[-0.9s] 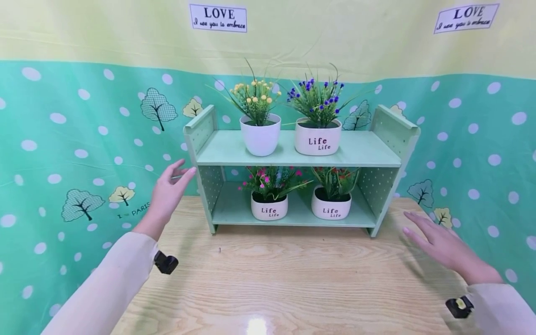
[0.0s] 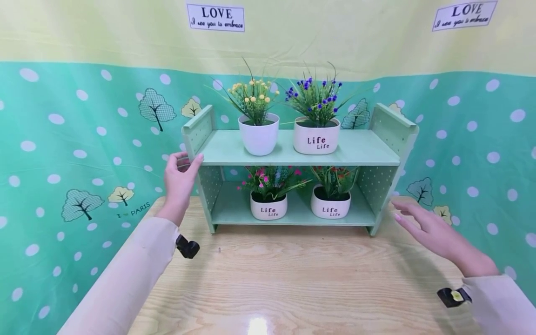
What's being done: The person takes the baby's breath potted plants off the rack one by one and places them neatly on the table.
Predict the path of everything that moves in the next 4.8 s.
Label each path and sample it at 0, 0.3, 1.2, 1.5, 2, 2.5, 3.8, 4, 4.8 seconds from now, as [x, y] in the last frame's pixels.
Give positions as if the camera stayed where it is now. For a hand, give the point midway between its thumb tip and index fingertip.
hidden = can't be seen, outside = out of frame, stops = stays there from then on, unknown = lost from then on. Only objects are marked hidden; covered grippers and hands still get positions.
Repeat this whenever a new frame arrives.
purple-flowered plant in oval white pot: [317, 127] [317, 127] [317, 127] [317, 127] [317, 127] [316, 127] [322, 129] [326, 130] [346, 136]
right hand: [394, 210] [389, 203] [366, 154] [361, 139] [342, 124] [332, 122] [334, 126] [338, 127] [363, 132]

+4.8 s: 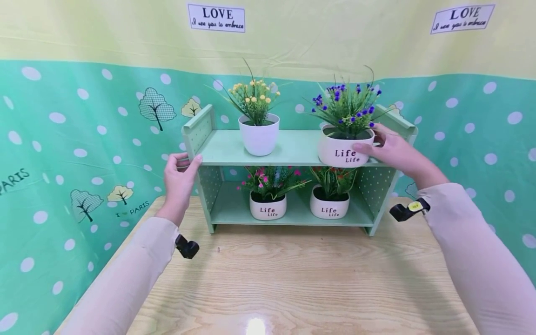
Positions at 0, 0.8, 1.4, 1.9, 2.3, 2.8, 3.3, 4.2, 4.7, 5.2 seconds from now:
purple-flowered plant in oval white pot: [346, 137] [375, 149] [400, 165] [416, 190] [425, 209] [437, 231] [439, 249] hidden hidden [430, 261]
right hand: [362, 133] [387, 155] [412, 174] [434, 195] [450, 205] [462, 226] [460, 244] unknown

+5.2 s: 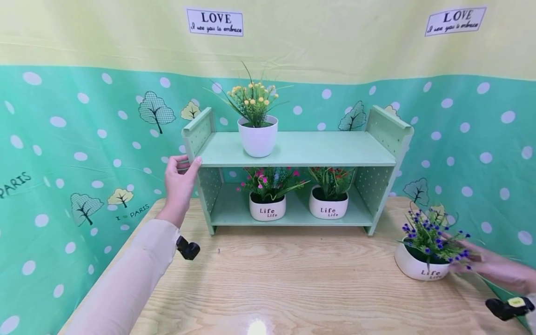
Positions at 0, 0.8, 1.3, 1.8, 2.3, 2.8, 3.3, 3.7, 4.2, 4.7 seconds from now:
right hand: [456, 253] [450, 209] [439, 191] [419, 175] [392, 159] [347, 140] [312, 133] [287, 127] [271, 123] [262, 120]

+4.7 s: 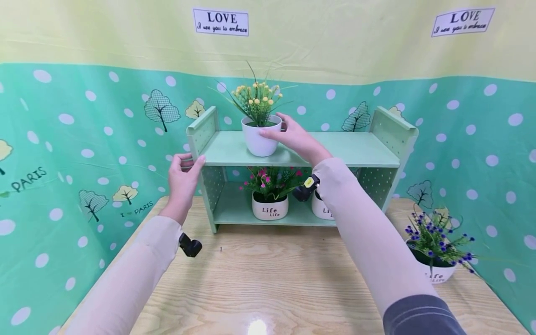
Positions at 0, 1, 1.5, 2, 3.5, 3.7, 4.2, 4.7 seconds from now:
yellow-flowered plant in round white pot: [261, 124] [268, 127] [279, 130] [292, 136] [332, 172] [338, 180] [349, 205] [361, 225]
right hand: [266, 120] [271, 123] [284, 127] [299, 133] [343, 178] [353, 189] [359, 205] [375, 223]

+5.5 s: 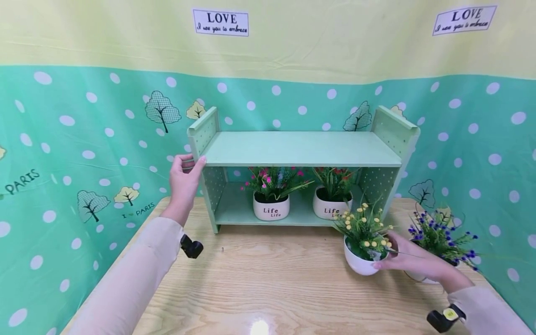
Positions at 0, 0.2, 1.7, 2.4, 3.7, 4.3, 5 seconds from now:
right hand: [381, 247] [382, 250] [385, 245] [399, 219] [408, 158] [404, 159] [401, 159]

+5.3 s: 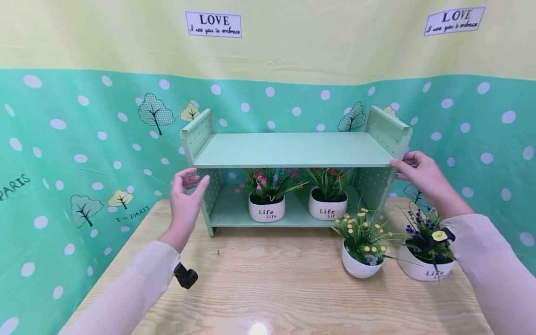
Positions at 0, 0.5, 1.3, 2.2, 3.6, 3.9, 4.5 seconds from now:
red-flowered plant in oval white pot: [328, 197] [328, 197] [328, 197] [329, 197] [328, 200] [329, 203] [319, 208]
left hand: [197, 173] [232, 200] [289, 212] [314, 197] [319, 198] [320, 201] [311, 207]

